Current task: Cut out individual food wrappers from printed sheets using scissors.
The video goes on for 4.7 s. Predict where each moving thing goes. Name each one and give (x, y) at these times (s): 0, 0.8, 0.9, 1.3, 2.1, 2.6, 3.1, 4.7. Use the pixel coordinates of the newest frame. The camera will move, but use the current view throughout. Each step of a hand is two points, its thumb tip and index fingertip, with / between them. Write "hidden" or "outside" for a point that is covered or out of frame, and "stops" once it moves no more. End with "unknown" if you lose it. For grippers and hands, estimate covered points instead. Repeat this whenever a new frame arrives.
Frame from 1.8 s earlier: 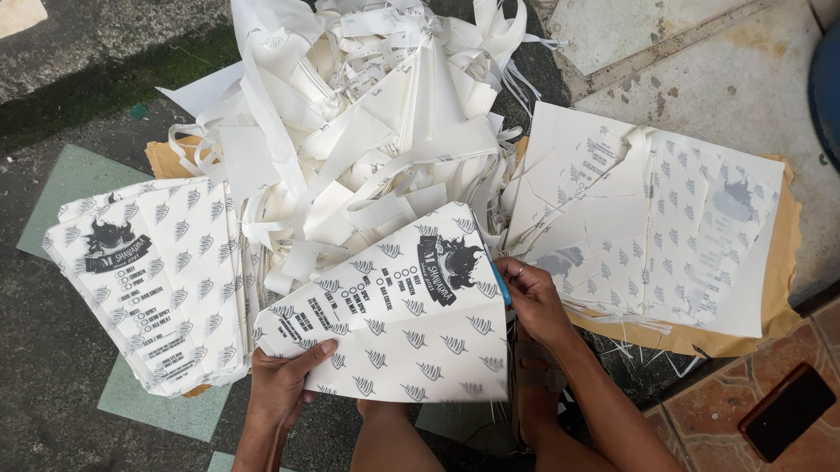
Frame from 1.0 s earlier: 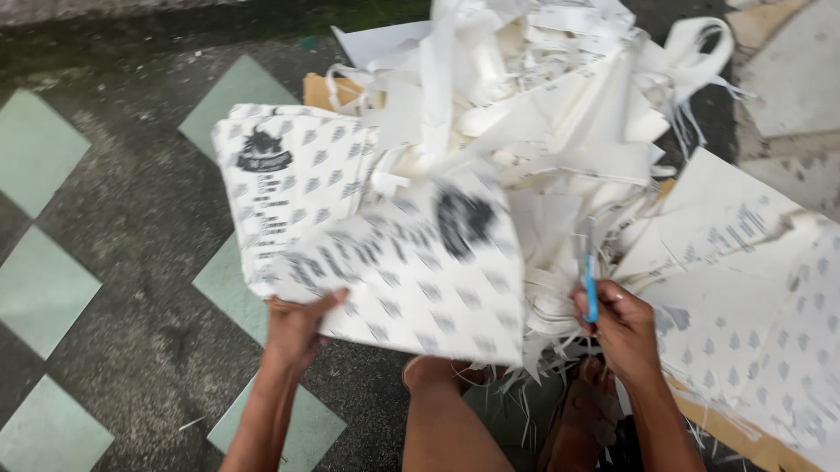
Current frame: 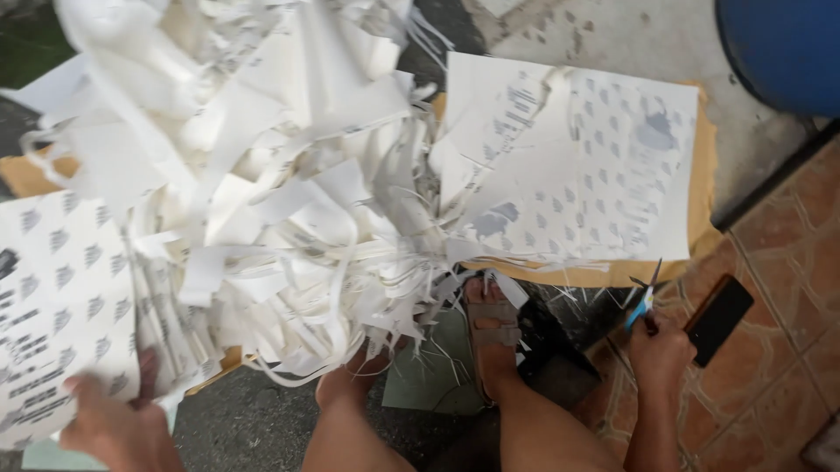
printed shawarma wrapper bundle: (55, 315) (53, 333) stops
blue-handled scissors: (644, 302) (645, 350) stops
printed shawarma wrapper bundle: (623, 170) (623, 170) (623, 170) (623, 170) (613, 172) (627, 166) (655, 136) (233, 123)
left hand: (69, 373)/(79, 396) (454, 228)/(487, 179) (448, 219)/(466, 164) (461, 184)/(463, 164) (557, 100)/(529, 75) (623, 111)/(608, 76) (660, 167)/(663, 134) (65, 150)/(52, 90)
right hand: (638, 318)/(638, 319) (635, 341)/(649, 344) (635, 337)/(651, 339) (615, 232)/(626, 222) (616, 173)/(599, 165) (629, 151)/(632, 141) (657, 163)/(669, 134) (335, 213)/(324, 180)

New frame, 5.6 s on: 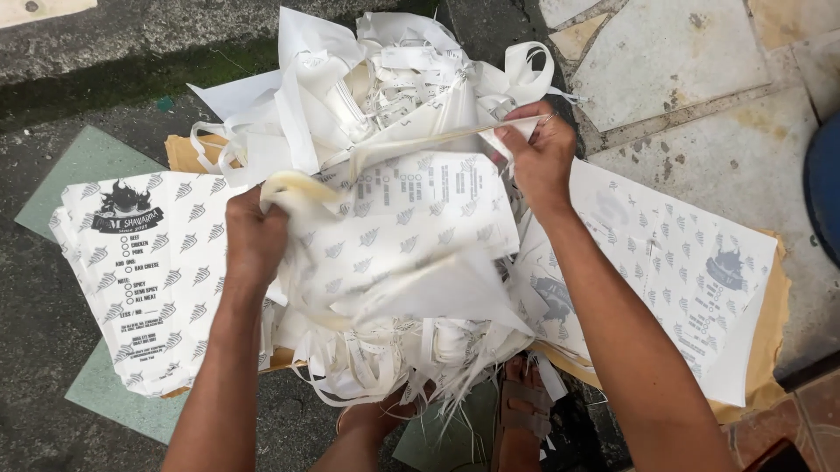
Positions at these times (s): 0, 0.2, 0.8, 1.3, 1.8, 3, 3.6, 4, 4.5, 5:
printed shawarma wrapper bundle: (413, 197) (402, 191) (396, 205) (397, 200) (408, 182) (412, 183) (405, 178) (411, 173) (443, 165) (493, 153)
left hand: (276, 209)/(289, 201) (271, 204)/(284, 196) (334, 197)/(335, 164) (322, 164)/(347, 148) (352, 215)/(357, 145) (396, 217)/(388, 239) (400, 193)/(374, 178) (372, 196)/(376, 194) (337, 244)/(299, 166) (373, 181)/(369, 186)
right hand: (499, 132)/(505, 123) (496, 162)/(503, 139) (458, 191)/(448, 156) (454, 158)/(432, 162) (474, 152)/(449, 146) (454, 171)/(442, 161) (452, 172)/(446, 183) (455, 165)/(447, 169) (481, 126)/(474, 118) (519, 93)/(525, 72)

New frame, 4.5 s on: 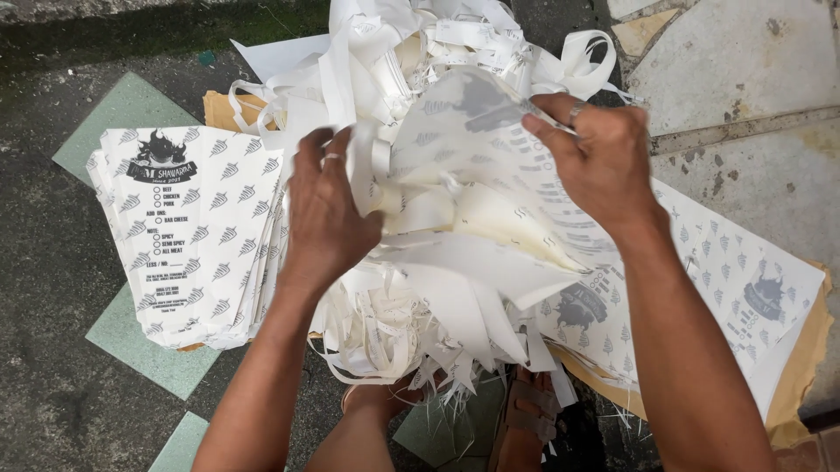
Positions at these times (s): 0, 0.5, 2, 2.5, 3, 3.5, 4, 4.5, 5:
printed shawarma wrapper bundle: (492, 151) (548, 143) (591, 94) (600, 93) (502, 83) (417, 61) (392, 170) (402, 191) (407, 201)
left hand: (371, 220)/(342, 134) (417, 159)/(411, 164) (517, 172)/(496, 156) (483, 212)/(482, 168) (503, 123)/(486, 85) (443, 87)/(416, 79) (263, 159)/(311, 146) (367, 196)/(357, 180) (362, 198)/(356, 193)
right hand: (539, 112)/(533, 104) (588, 80)/(599, 58) unknown

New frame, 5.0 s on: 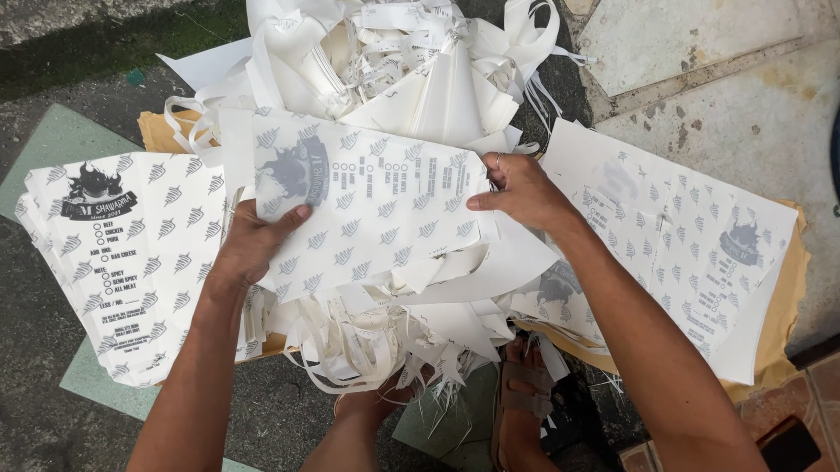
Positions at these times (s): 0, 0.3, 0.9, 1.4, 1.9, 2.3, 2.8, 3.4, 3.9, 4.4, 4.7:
printed shawarma wrapper bundle: (361, 199) (356, 202) (357, 213) (349, 208) (346, 212) (342, 194) (409, 300) (362, 295) (350, 307) (356, 303) (365, 307)
left hand: (314, 203)/(308, 198) (305, 205)/(301, 202) (303, 212)/(300, 218) (296, 208)/(293, 213) (291, 216)/(286, 209) (284, 198)/(279, 193) (353, 296)/(364, 282) (267, 320)/(296, 289) (309, 322)/(302, 339) (305, 320)/(287, 296) (321, 324)/(315, 312)
right hand: (464, 208)/(468, 187) (480, 226)/(479, 201) (475, 232)/(471, 209) (485, 225)/(475, 199) (486, 198)/(487, 189) (496, 170)/(496, 161) (537, 160)/(495, 192) (461, 267)/(463, 257) (472, 264)/(478, 284) (457, 247)/(462, 242) (453, 266)/(452, 233)

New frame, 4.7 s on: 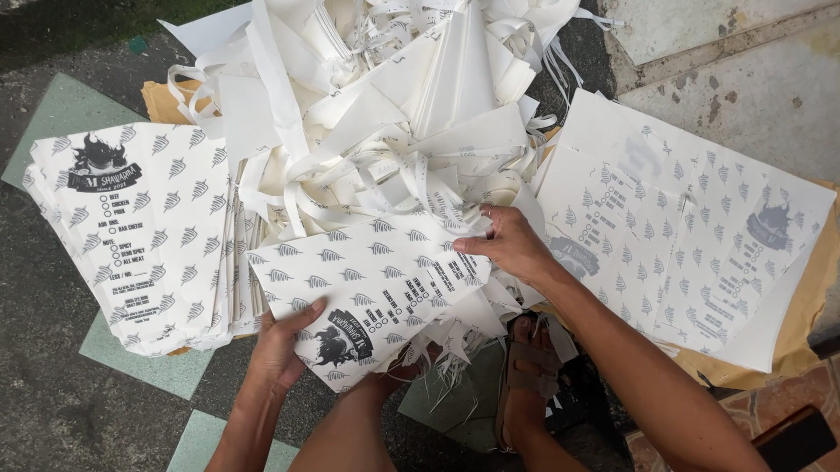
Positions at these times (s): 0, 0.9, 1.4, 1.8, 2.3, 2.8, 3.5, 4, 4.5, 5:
blue-handled scissors: hidden hidden hidden hidden hidden (692, 454) (586, 354) (516, 294) (513, 291) (510, 291)
printed shawarma wrapper bundle: (365, 288) (341, 220) (343, 231) (350, 231) (311, 225) (307, 209) (331, 252) (343, 283) (346, 286) (351, 287)
left hand: (320, 305)/(315, 293) (313, 240)/(299, 227) (307, 230)/(292, 214) (314, 231)/(300, 216) (255, 281)/(269, 240) (385, 362)/(406, 353) (275, 269)/(263, 283) (292, 291)/(275, 259) (295, 295)/(279, 264) (301, 295)/(285, 260)
right hand: (455, 248)/(455, 214) (473, 201)/(481, 164) (470, 219)/(469, 191) (471, 224)/(466, 189) (709, 302)/(729, 291) (689, 453)/(690, 463) (592, 382)/(584, 348) (519, 319)/(516, 311) (515, 316)/(513, 308) (513, 313)/(508, 310)

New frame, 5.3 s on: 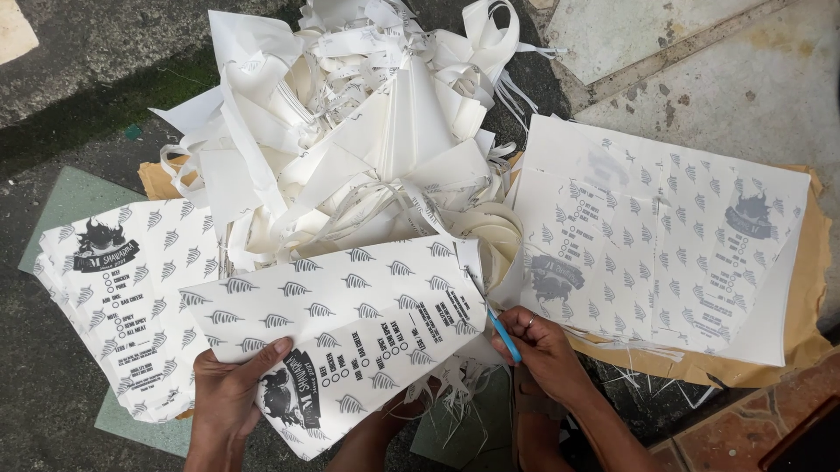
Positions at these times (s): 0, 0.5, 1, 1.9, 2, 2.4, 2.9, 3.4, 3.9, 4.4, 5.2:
blue-handled scissors: (493, 316) (491, 324) (490, 333) (492, 334) (492, 331) (500, 319) (510, 331) (501, 307) (527, 317) (603, 313) (723, 443)
printed shawarma wrapper bundle: (336, 333) (328, 342) (317, 335) (338, 328) (341, 327) (355, 327) (368, 333) (279, 302) (68, 409) (168, 303) hidden
left hand: (288, 347)/(274, 320) (275, 349)/(260, 326) (259, 332)/(247, 315) (285, 324)/(278, 291) (287, 324)/(279, 292) (303, 339)/(293, 318) (319, 355)/(302, 337) (240, 346)/(238, 350) outside (151, 244)/(146, 213) (392, 251)/(393, 231)
right hand: (495, 339)/(493, 337) (495, 346)/(498, 344) (500, 350)/(498, 355) (497, 351)/(496, 349) (498, 349)/(496, 347) (494, 334)/(493, 329) (496, 321)/(504, 331) (499, 331)/(492, 328) (531, 341)/(520, 337) (605, 344)/(608, 344) (714, 438)/(732, 444)

